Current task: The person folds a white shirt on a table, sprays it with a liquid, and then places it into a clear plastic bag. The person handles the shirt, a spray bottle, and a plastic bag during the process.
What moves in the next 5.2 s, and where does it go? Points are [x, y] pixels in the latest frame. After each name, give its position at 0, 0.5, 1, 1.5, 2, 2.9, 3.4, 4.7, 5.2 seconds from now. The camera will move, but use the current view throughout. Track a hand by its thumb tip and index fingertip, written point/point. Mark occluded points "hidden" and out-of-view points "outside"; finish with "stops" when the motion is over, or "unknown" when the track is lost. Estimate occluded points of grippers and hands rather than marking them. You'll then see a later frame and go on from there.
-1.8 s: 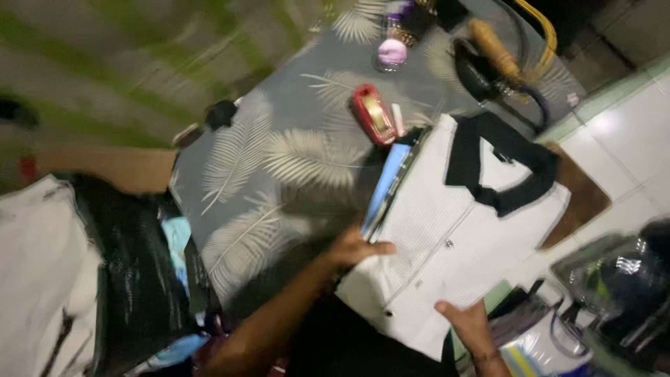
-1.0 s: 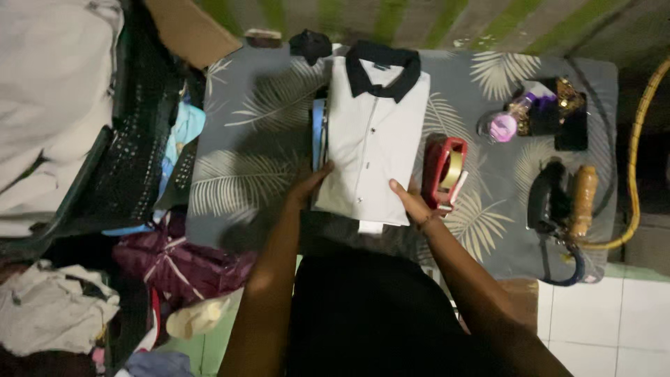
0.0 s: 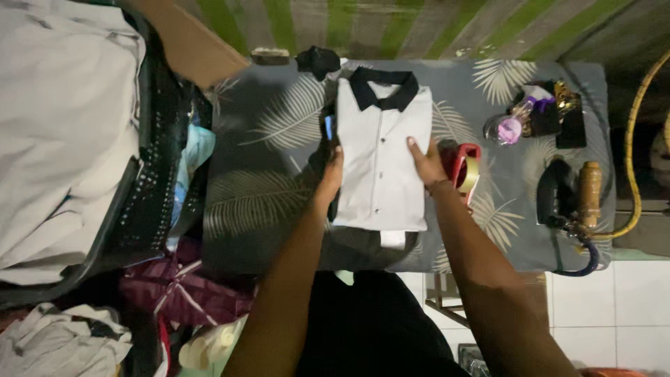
small white paper slip: [393, 239] [393, 239] [393, 239] [473, 212] [488, 197] stops
left hand: [337, 144]/[337, 141] [345, 152]/[324, 138] [388, 203]/[373, 170] [405, 210]/[410, 181] [424, 196]/[420, 151] [374, 142]/[391, 38] [338, 225]/[372, 133] [410, 201]/[410, 169] [387, 181]/[380, 154]
right hand: [410, 137]/[416, 129] [403, 143]/[419, 125] [421, 243]/[422, 232] [478, 231]/[483, 230] [551, 169]/[559, 166] [568, 108]/[591, 81] [509, 172]/[526, 150] [488, 205]/[490, 206] [400, 178]/[416, 149]

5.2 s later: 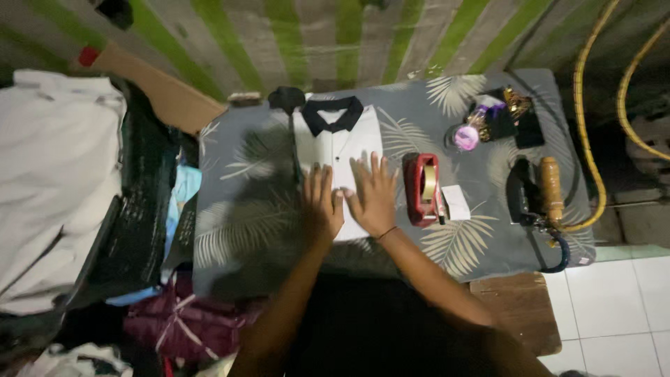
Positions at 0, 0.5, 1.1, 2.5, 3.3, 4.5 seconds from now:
clear spray bottle with purple nozzle: [471, 130] [471, 130] [474, 124] [392, 190] [394, 188] [424, 247]
left hand: [340, 194]/[329, 171] [347, 191]/[334, 162] [371, 195]/[372, 172] [307, 258]/[312, 244] [311, 240]/[317, 226] [375, 233]/[374, 224]
right hand: [348, 190]/[358, 162] [386, 191]/[389, 173] [469, 123]/[485, 120] [374, 180]/[381, 179] [371, 174]/[379, 170] [414, 227]/[414, 220]

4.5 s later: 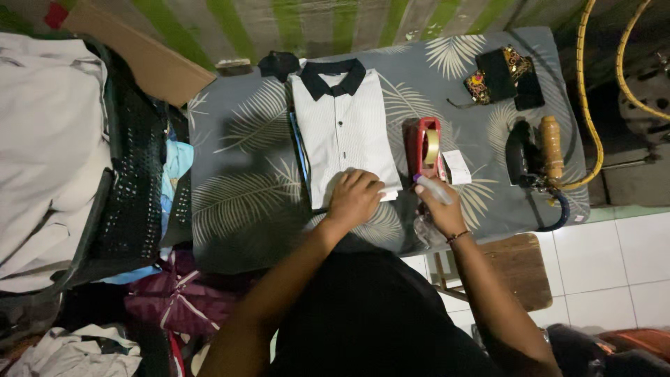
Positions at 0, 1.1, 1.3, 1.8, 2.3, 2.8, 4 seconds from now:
clear spray bottle with purple nozzle: [430, 209] [414, 220] [413, 220] [398, 212] [401, 221] [395, 210] [410, 220]
left hand: [383, 196]/[382, 186] [373, 209]/[381, 184] [373, 190]/[382, 176] [370, 182]/[373, 165] [371, 195]/[377, 167] [362, 165]/[356, 146] [369, 196]/[376, 171]
right hand: [420, 190]/[419, 183] [401, 224]/[393, 197] [401, 218]/[397, 198] [387, 202]/[391, 196] [407, 186]/[400, 188] [384, 202]/[385, 199] [395, 230]/[393, 195]

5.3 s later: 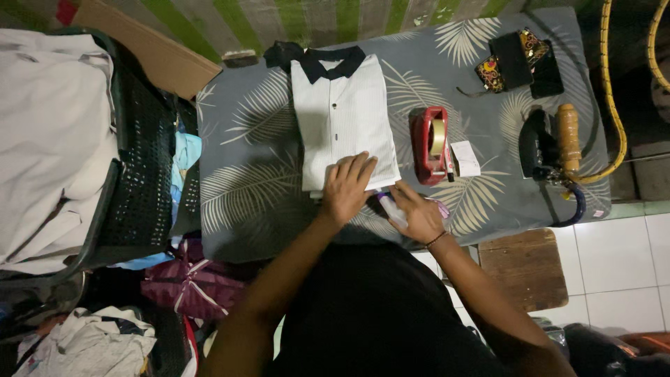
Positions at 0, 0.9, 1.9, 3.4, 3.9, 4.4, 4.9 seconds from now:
clear spray bottle with purple nozzle: [408, 212] [404, 212] [386, 205] [385, 206] [404, 212] [393, 218] [396, 217]
left hand: [371, 193]/[374, 158] [365, 187]/[372, 157] [357, 167]/[363, 139] [360, 172]/[364, 139] [369, 190]/[371, 158] [361, 183]/[367, 151] [367, 186]/[369, 156]
right hand: [392, 220]/[392, 190] [389, 216]/[386, 194] [369, 199]/[373, 193] [370, 202]/[378, 196] [388, 217]/[386, 192] [376, 218]/[382, 202] [372, 219]/[374, 196]

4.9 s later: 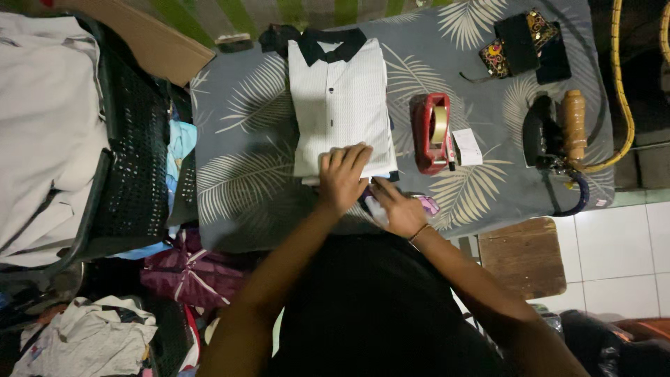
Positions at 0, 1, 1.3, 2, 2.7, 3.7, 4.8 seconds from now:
clear spray bottle with purple nozzle: [396, 208] [411, 205] [414, 201] [404, 208] [407, 207] [391, 211] [401, 208]
left hand: [367, 177]/[369, 147] [363, 176]/[377, 154] [362, 177]/[374, 158] [365, 172]/[372, 139] [373, 182]/[377, 149] [362, 166]/[370, 123] [366, 168]/[378, 150]
right hand: [372, 211]/[373, 187] [396, 215]/[383, 186] [398, 214]/[387, 186] [385, 209]/[390, 191] [391, 210]/[380, 189] [370, 205]/[372, 192] [380, 203]/[383, 180]

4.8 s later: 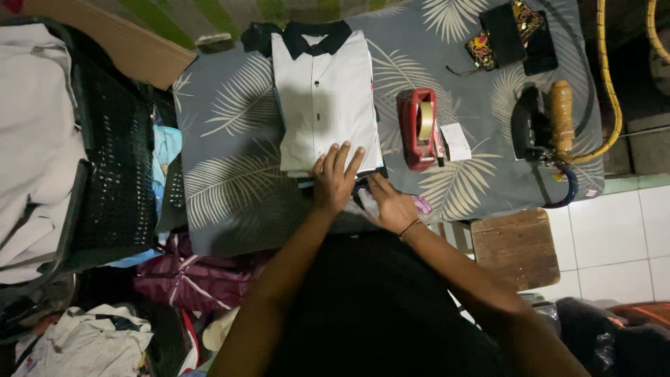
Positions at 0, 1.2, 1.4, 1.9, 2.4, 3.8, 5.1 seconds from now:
clear spray bottle with purple nozzle: [389, 206] [397, 204] [400, 202] [405, 200] [405, 200] [398, 202] [406, 199]
left hand: [353, 167]/[362, 148] [361, 184]/[364, 151] [354, 167]/[366, 152] [353, 169]/[368, 153] [354, 168]/[369, 154] [349, 149]/[364, 127] [357, 167]/[372, 148]
right hand: [368, 202]/[370, 178] [379, 206]/[375, 183] [381, 207]/[374, 183] [387, 207]/[381, 185] [386, 206]/[377, 182] stops

